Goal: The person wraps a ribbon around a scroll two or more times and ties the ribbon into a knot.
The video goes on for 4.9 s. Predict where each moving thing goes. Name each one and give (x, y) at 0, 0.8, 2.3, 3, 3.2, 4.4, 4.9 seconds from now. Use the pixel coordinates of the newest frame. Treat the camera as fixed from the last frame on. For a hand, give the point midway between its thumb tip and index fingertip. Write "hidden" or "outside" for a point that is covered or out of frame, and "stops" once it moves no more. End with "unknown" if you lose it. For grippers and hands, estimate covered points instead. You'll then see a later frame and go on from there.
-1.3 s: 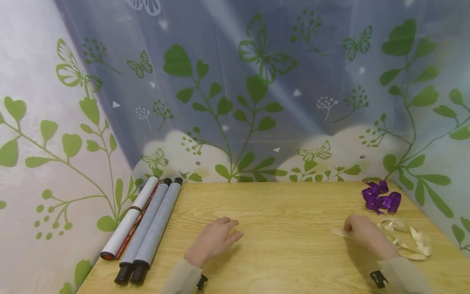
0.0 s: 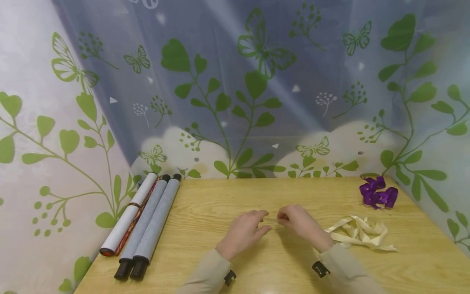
cream satin ribbon: (356, 232) (334, 223) (276, 203) (260, 196) (260, 198) (272, 212) (272, 214)
left hand: (267, 217) (237, 207) (239, 190) (177, 182) (161, 183) (214, 209) (202, 217)
right hand: (277, 217) (290, 218) (289, 211) (323, 206) (334, 200) (321, 237) (341, 215)

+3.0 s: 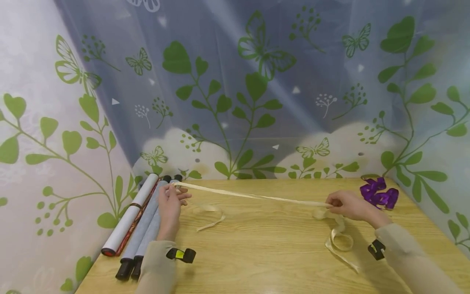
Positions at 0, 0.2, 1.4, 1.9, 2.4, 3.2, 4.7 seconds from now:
cream satin ribbon: (261, 197) (261, 198) (272, 213) (272, 215) (275, 215) (276, 217) (277, 226)
left hand: (177, 183) (162, 184) (215, 210) (203, 217) (192, 217) (212, 218) (206, 224)
right hand: (323, 207) (334, 201) (321, 237) (342, 216) (376, 213) (330, 220) (352, 222)

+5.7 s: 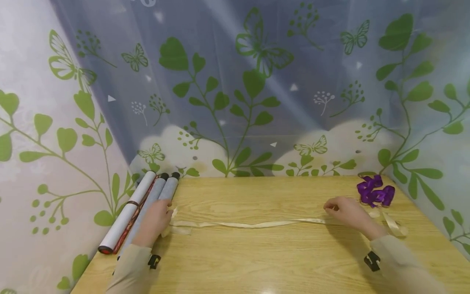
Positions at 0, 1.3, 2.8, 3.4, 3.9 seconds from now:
cream satin ribbon: (273, 224) (314, 221) stops
grey-blue double-roll scroll with dark ends: (148, 220) (151, 218) (150, 219) (147, 211) (161, 208)
left hand: (175, 205) (158, 213) (155, 208) (151, 203) (165, 200)
right hand: (320, 206) (305, 201) (292, 206) (288, 205) (280, 206)

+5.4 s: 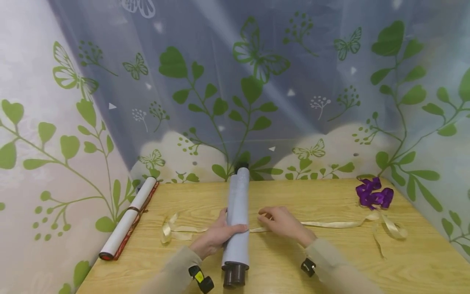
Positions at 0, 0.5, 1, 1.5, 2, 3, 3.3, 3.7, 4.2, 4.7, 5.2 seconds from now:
cream satin ribbon: (305, 224) (305, 224) (305, 224) (305, 224) (305, 224) (287, 226) (285, 221) (283, 215) (282, 218) (281, 218) (282, 213)
grey-blue double-roll scroll with dark ends: (237, 220) (254, 222) (264, 223) (268, 224) stops
left hand: (238, 213) (253, 216) (258, 209) (259, 211) (259, 211) (248, 226) (249, 217) (249, 214) (247, 215) (251, 214) (250, 206)
right hand: (258, 211) (260, 210) (264, 208) (268, 213) (269, 213) (282, 221) (281, 217) (282, 213) (281, 214) (280, 215) (280, 209)

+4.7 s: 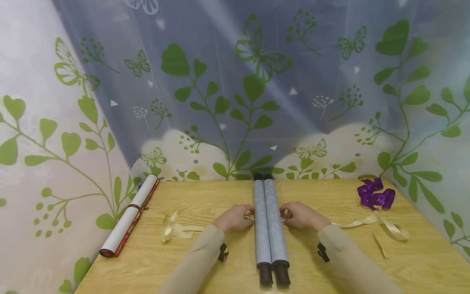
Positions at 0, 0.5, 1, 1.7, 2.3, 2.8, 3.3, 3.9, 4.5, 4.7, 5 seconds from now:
cream satin ribbon: (282, 217) (282, 212) (285, 216) (285, 209) (270, 191) (264, 192) stops
left hand: (252, 213) (251, 205) (243, 212) (253, 194) (256, 180) (257, 180) (259, 180) (258, 185) (262, 194) stops
right hand: (280, 215) (281, 208) (287, 212) (286, 193) (267, 178) (258, 184) (260, 181) stops

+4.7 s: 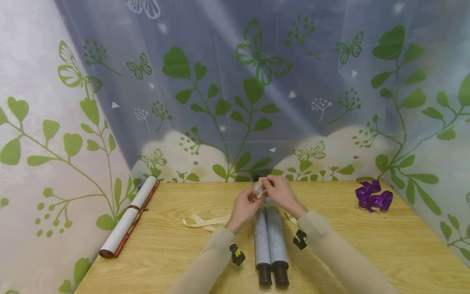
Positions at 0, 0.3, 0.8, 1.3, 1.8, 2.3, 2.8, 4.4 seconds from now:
cream satin ribbon: (261, 191) (262, 192) (263, 193) (263, 195) (263, 198) (263, 204) (265, 208) (266, 211)
left hand: (261, 196) (263, 196) (253, 188) (237, 179) (226, 190) (207, 193) (200, 199) (205, 208)
right hand: (261, 182) (261, 180) (268, 176) (301, 166) (322, 164) (338, 167) (348, 177) unknown

